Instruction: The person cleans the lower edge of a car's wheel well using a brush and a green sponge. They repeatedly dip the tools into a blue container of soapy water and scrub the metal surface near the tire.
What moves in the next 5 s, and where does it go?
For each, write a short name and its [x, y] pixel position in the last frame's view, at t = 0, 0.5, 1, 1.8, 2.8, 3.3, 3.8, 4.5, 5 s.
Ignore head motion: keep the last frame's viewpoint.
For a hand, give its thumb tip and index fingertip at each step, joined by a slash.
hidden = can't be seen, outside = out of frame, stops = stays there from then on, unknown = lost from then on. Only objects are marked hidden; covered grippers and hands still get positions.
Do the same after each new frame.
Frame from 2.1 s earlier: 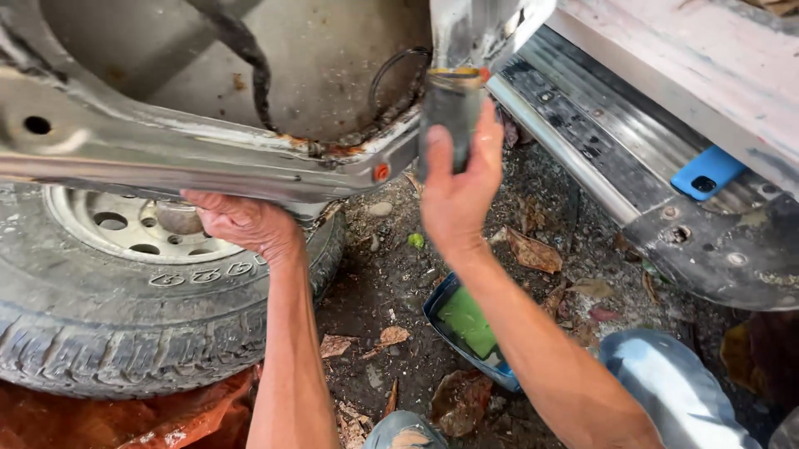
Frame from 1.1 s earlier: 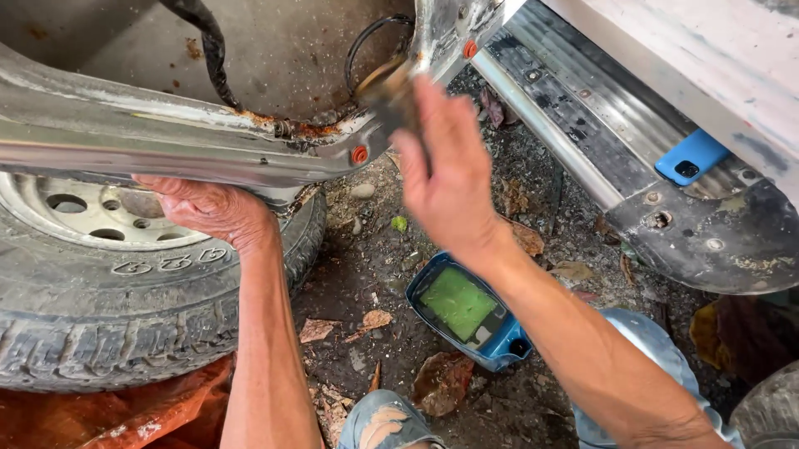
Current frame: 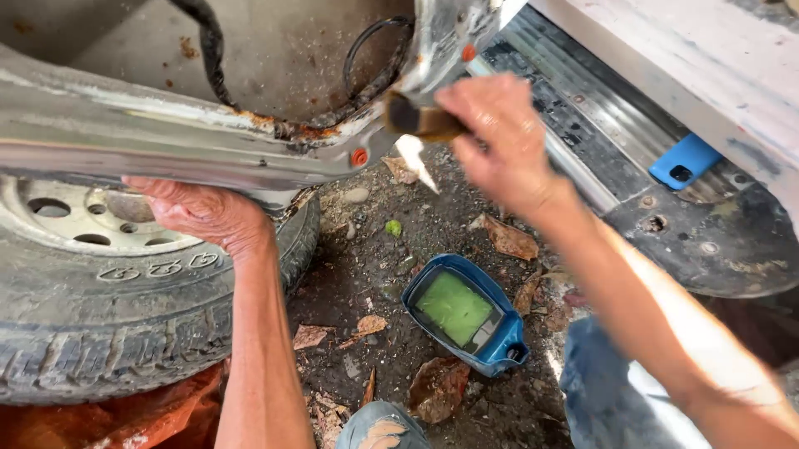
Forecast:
sandpaper-wrapped sanding block: [422, 118] [401, 105] [336, 154] [371, 142] [296, 173] [355, 113] [410, 77] [392, 76] [333, 130]
left hand: [144, 185]/[185, 162] [133, 179]/[176, 156] [125, 179]/[175, 155] [121, 192]/[181, 197] [119, 192]/[182, 189] [109, 197]/[172, 162] [124, 197]/[184, 184] [106, 196]/[130, 141] [108, 199]/[144, 145]
right hand: [439, 114]/[436, 90] [409, 99]/[394, 83] [351, 130]/[341, 130] [391, 124]/[365, 123] [333, 141]/[306, 153] [382, 87]/[382, 97] [438, 77]/[390, 52] [416, 80]/[396, 61] [364, 122]/[329, 81]

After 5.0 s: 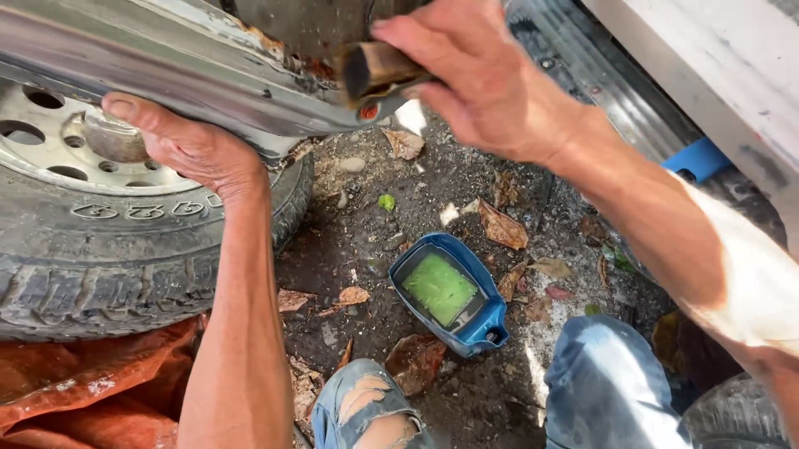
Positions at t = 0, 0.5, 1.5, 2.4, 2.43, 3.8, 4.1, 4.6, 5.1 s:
sandpaper-wrapped sanding block: [378, 71] [404, 55] [450, 26] [413, 30] [416, 29] outside outside [485, 56] outside
left hand: [121, 113]/[159, 67] [125, 118]/[163, 72] [111, 118]/[172, 97] [113, 118]/[163, 78] [114, 117]/[163, 78] [140, 110]/[92, 89] [142, 115]/[99, 98] [140, 101]/[184, 92] [135, 93]/[166, 75]

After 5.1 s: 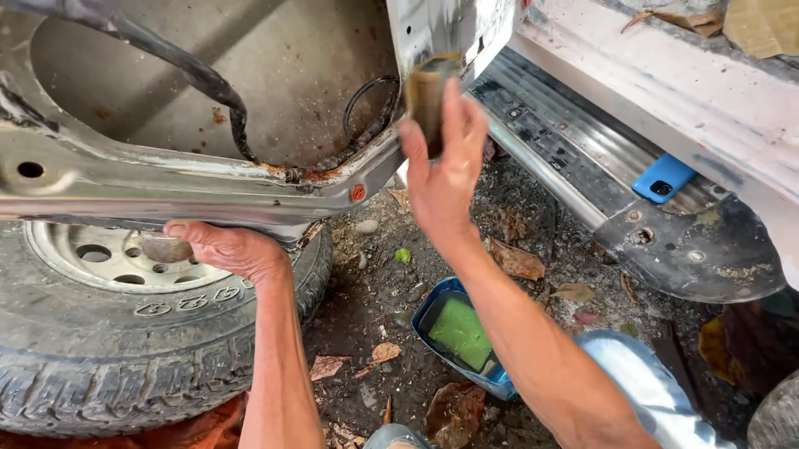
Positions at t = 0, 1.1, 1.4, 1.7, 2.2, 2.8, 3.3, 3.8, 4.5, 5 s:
sandpaper-wrapped sanding block: [431, 100] [447, 84] [442, 93] [449, 95] [430, 135] [438, 72] [446, 330] [425, 287] [368, 175] [419, 126]
left hand: [177, 231]/[198, 207] [187, 238]/[189, 212] [186, 242]/[164, 220] [188, 237]/[169, 209] [187, 231]/[215, 208] [179, 249]/[173, 212] [185, 227]/[178, 201] [164, 234]/[212, 234] [168, 237]/[212, 226] [184, 238]/[207, 224]
right hand: [409, 119]/[452, 75] [421, 115]/[457, 75] [428, 114]/[444, 77] [427, 122]/[459, 84] [410, 157]/[444, 111] [422, 96]/[446, 51] [434, 337]/[445, 322] [466, 353]/[469, 345] [373, 196]/[388, 152] [406, 149]/[433, 111]

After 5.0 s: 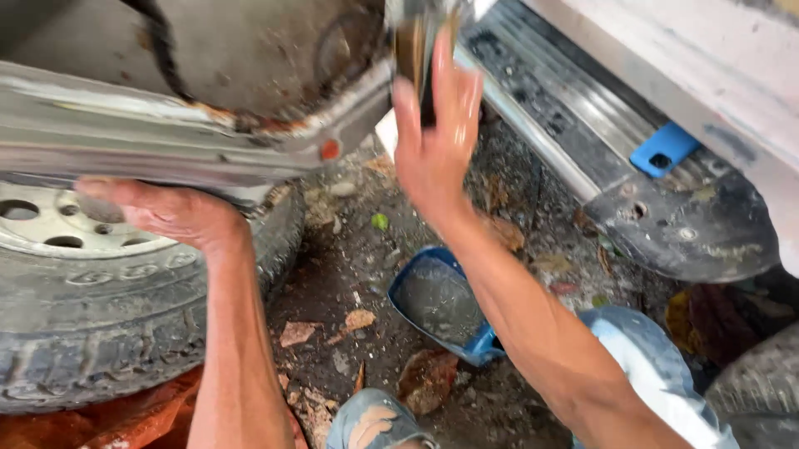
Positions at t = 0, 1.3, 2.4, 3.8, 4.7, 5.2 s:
sandpaper-wrapped sanding block: [419, 62] [413, 92] [419, 77] [438, 31] [371, 160] [421, 102]
left hand: [115, 192]/[152, 176] [115, 185]/[138, 158] [123, 175]/[128, 138] [116, 184]/[103, 154] [113, 184]/[99, 147] [109, 192]/[115, 149]
right hand: [401, 93]/[438, 43] [389, 104]/[427, 62] [387, 92]/[423, 59] [407, 58]/[430, 16] [352, 174]/[391, 117] [391, 130]/[422, 79]

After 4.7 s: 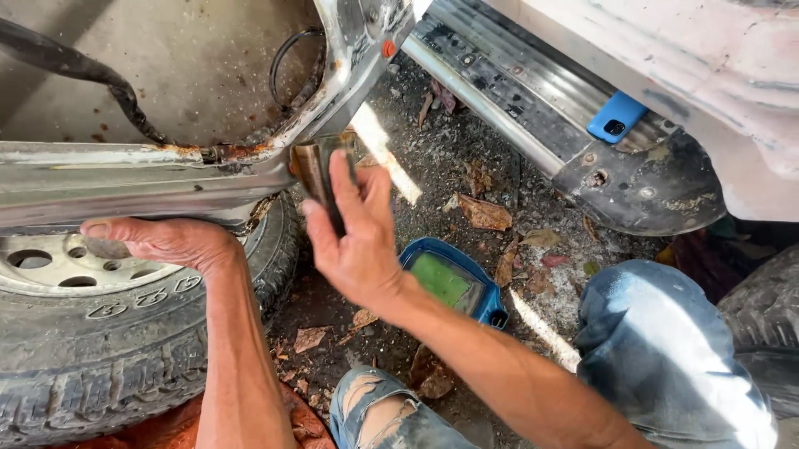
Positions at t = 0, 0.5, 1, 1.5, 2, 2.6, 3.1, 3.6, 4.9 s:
sandpaper-wrapped sanding block: [325, 177] [363, 119] [320, 166] [355, 116] [363, 151] [347, 161] [310, 113] [236, 163] [257, 184]
left hand: [103, 233]/[89, 202] [100, 240]/[103, 201] [104, 233]/[110, 193] [118, 235]/[89, 230] [120, 240]/[80, 236] [117, 238]/[78, 238] [89, 253]/[144, 228] [78, 263]/[137, 230] [72, 257]/[130, 219]
right hand: [312, 192]/[334, 138] [343, 148]/[360, 99] [319, 190]/[328, 145] [333, 146]/[356, 97] [336, 163]/[355, 126] [334, 169]/[353, 117] [337, 119]/[307, 134] [270, 165]/[228, 179] [286, 191]/[239, 208]

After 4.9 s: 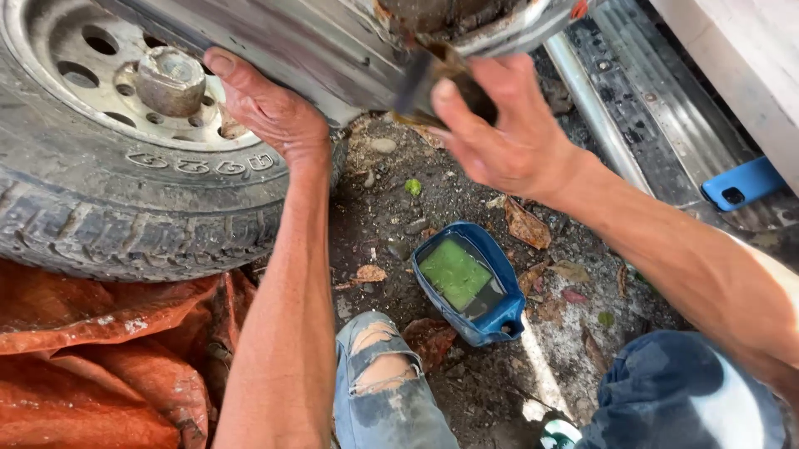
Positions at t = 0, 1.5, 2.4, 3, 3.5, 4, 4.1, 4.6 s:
sandpaper-wrapped sanding block: [439, 87] [474, 70] [434, 60] [425, 53] [475, 262] [476, 245] [476, 240] [478, 211]
left hand: [221, 70]/[268, 61] [239, 65]/[282, 75] [231, 67]/[274, 65] [236, 73]/[277, 61] [240, 49]/[279, 75] [230, 48]/[275, 76] [233, 49]/[278, 72] [240, 57]/[277, 59]
right hand: [444, 111]/[431, 103] [456, 99]/[471, 72] [437, 95]/[436, 62] [421, 95]/[430, 60] [476, 282]/[484, 259] [472, 300]/[474, 291] [459, 304]/[468, 300] [469, 198]/[467, 183]

